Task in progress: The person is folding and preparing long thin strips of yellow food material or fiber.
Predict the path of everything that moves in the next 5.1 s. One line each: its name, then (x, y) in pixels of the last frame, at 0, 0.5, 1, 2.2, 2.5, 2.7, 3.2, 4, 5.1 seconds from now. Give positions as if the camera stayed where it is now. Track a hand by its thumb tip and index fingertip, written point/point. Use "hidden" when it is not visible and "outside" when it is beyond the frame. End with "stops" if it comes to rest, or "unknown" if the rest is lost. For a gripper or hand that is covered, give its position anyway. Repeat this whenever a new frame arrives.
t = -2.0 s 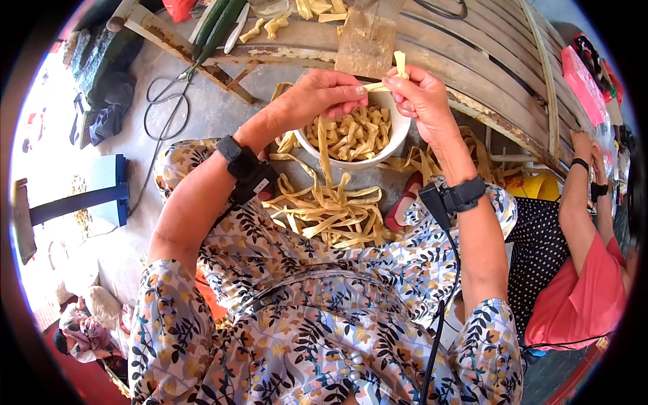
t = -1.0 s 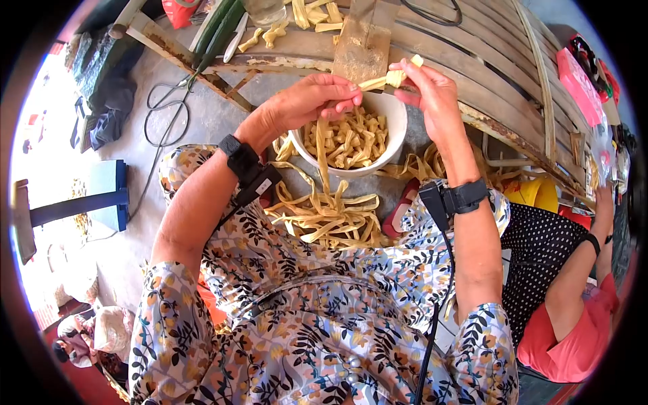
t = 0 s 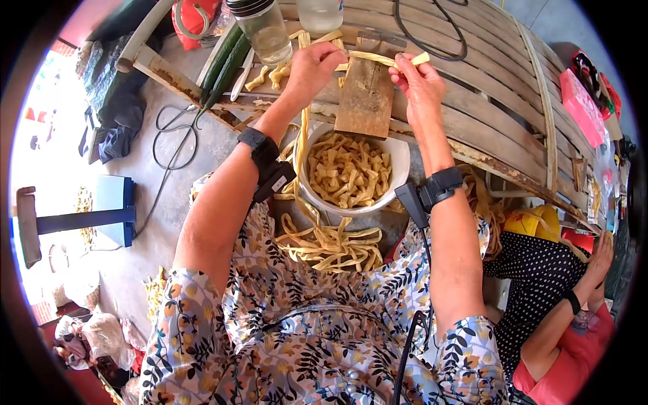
long yellow tofu skin strip: (362, 56) (304, 137) (329, 159) (348, 151) (357, 137) (346, 145) (326, 160) (388, 156) (368, 152)
yellow tofu skin knot: hidden (403, 115) (387, 123) hidden hidden hidden hidden hidden hidden
left hand: (344, 56)/(344, 60) (333, 89)/(341, 98) (357, 124)/(362, 121) (365, 170)/(360, 174) (342, 146)/(346, 145) (355, 153)/(354, 145) (377, 184)/(378, 178) (369, 168)/(365, 162) (358, 143)/(354, 155)
right hand: (401, 58)/(400, 56) (406, 104)/(398, 109) (380, 132)/(374, 121) (360, 138)/(356, 127) (378, 132)/(377, 122) (394, 126)/(390, 126) (383, 154)/(382, 165) (400, 146)/(400, 145) (362, 150)/(359, 149)

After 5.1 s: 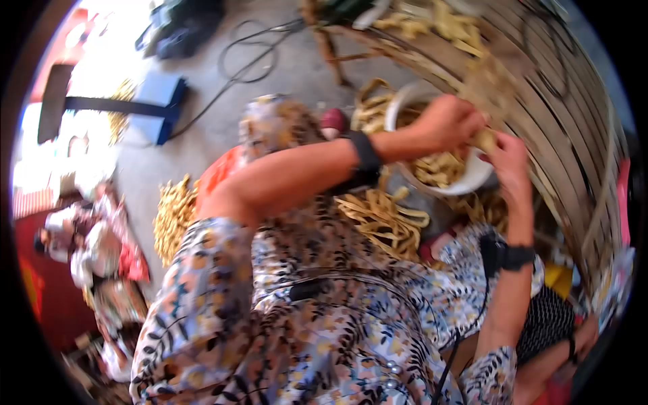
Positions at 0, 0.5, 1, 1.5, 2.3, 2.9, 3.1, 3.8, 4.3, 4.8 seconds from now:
long yellow tofu skin strip: (484, 140) (487, 139) (491, 139) (489, 143) (443, 131) (513, 87) (442, 110) (516, 62) (515, 58) (435, 101)
left hand: (483, 127)/(472, 135) (493, 132)/(490, 140) (483, 134)/(479, 149) (479, 135)/(471, 150) (504, 116)/(498, 122) (504, 87)/(502, 92) (516, 98)/(515, 96) (500, 54)/(496, 59) (497, 46)/(492, 51) (488, 70)/(493, 84)
right hand: (477, 135)/(471, 132) (514, 138)/(510, 132) (524, 139)/(518, 132) (506, 141)/(497, 139) (515, 106)/(510, 101) (542, 90)/(527, 88) (529, 86)/(514, 84) (549, 84)/(543, 83) (544, 76)/(538, 75) (520, 116)/(508, 113)

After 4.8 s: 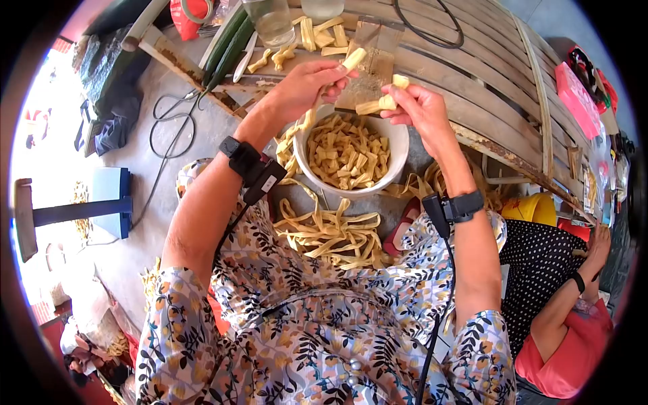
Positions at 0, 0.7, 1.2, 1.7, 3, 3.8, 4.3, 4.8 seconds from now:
long yellow tofu skin strip: (307, 119) (373, 119) (376, 135) (377, 146) (376, 114) (382, 115) (326, 176) (372, 126)
left hand: (342, 67)/(357, 76) (358, 123)/(363, 122) (351, 135)/(362, 128) (356, 143)/(366, 146) (377, 118)/(365, 125) (372, 115)/(379, 131) (366, 124)/(365, 141) (370, 134)/(367, 144)
right hand: (393, 89)/(384, 93) (397, 112)/(393, 107) (397, 125)/(395, 125) (374, 182)/(358, 169) (377, 125)/(375, 121) (407, 104)/(400, 98) (379, 124)/(373, 118) (380, 114)/(376, 123)

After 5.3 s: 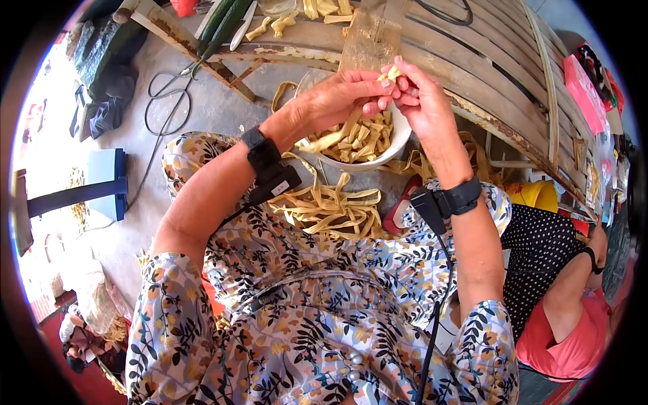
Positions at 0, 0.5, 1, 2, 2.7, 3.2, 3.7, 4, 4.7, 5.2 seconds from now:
long yellow tofu skin strip: (349, 123) (347, 129) (319, 128) (374, 4) (351, 14) (376, 52) (389, 89) (384, 108) (370, 110) (377, 98)
yellow tofu skin knot: hidden hidden hidden hidden (417, 27) (383, 111) hidden hidden hidden hidden
left hand: (386, 80)/(397, 94) (390, 78)/(391, 96) (374, 86)/(377, 96) (351, 3)/(349, 10) (339, 15)/(339, 18) (360, 56)/(364, 54) (355, 91)/(363, 80) (361, 110)/(365, 103) (373, 109)/(383, 130) (372, 82)/(372, 86)
right hand: (402, 60)/(391, 68) (397, 58)/(385, 68) (382, 75)/(379, 70) (410, 7)/(408, 9) (410, 22)/(409, 25) (407, 66)/(406, 61) (395, 76)/(389, 80) (399, 96)/(395, 102) (372, 106)/(363, 88) (370, 99)/(373, 97)

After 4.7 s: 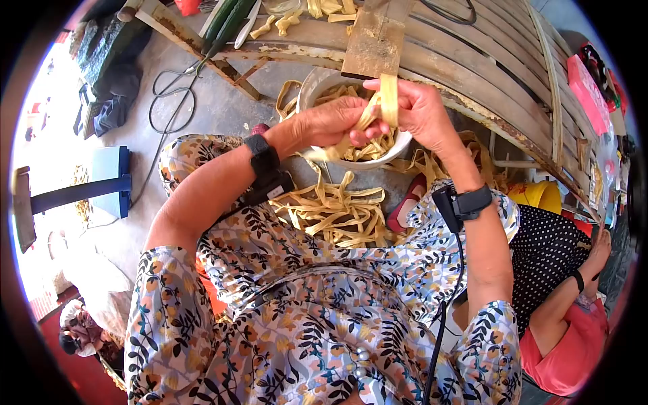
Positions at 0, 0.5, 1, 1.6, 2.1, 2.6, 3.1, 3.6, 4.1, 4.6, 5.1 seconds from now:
long yellow tofu skin strip: (375, 106) (381, 95) (375, 101) (398, 95) (383, 91) (376, 40) (376, 6) (353, 6) (384, 79) (367, 117) (379, 103)
left hand: (377, 105)/(387, 127) (376, 79)/(376, 83) (379, 83)/(378, 96) (381, 104)/(379, 116) (372, 90)/(369, 108) (351, 42)/(349, 51) (356, 8)/(351, 13) (342, 13)/(344, 18) (362, 80)/(372, 71) (365, 93)/(352, 97) (391, 101)/(398, 119)
right hand: (377, 102)/(367, 85) (375, 96)/(377, 94) (388, 94)/(389, 93) (387, 92)/(384, 90) (404, 87)/(399, 84) (417, 39)/(406, 41) (415, 10)/(407, 11) (416, 28)/(411, 38) (414, 61)/(410, 64) (370, 130)/(355, 134) (377, 96)/(371, 92)

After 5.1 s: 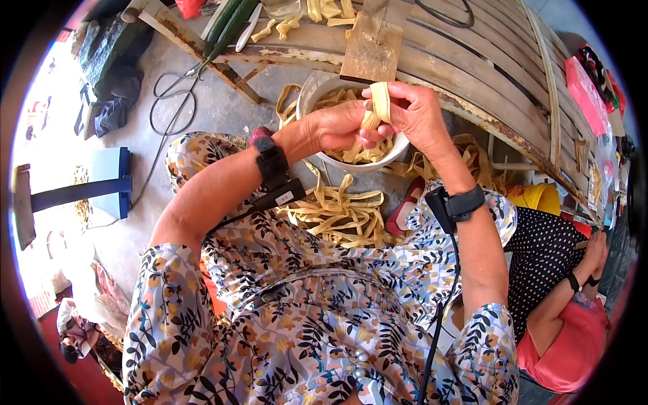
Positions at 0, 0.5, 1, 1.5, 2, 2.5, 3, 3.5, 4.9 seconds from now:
long yellow tofu skin strip: (378, 106) (381, 87) (373, 91) (404, 72) (395, 73) (400, 74) (385, 82) (395, 83) (386, 90)
left hand: (389, 105)/(397, 122) (373, 76)/(374, 85) (373, 95)/(369, 85) (390, 72)/(396, 78) (395, 83)/(402, 96) (385, 81)/(393, 93) (375, 83)/(379, 99) (387, 85)/(390, 93) (379, 99)/(383, 113)
right hand: (376, 100)/(370, 96) (378, 86)/(377, 89) (374, 104)/(373, 99) (421, 63)/(416, 61) (405, 67)/(400, 69) (424, 58)/(417, 58) (398, 78)/(396, 74) (401, 74)/(396, 71) (408, 70)/(403, 68)

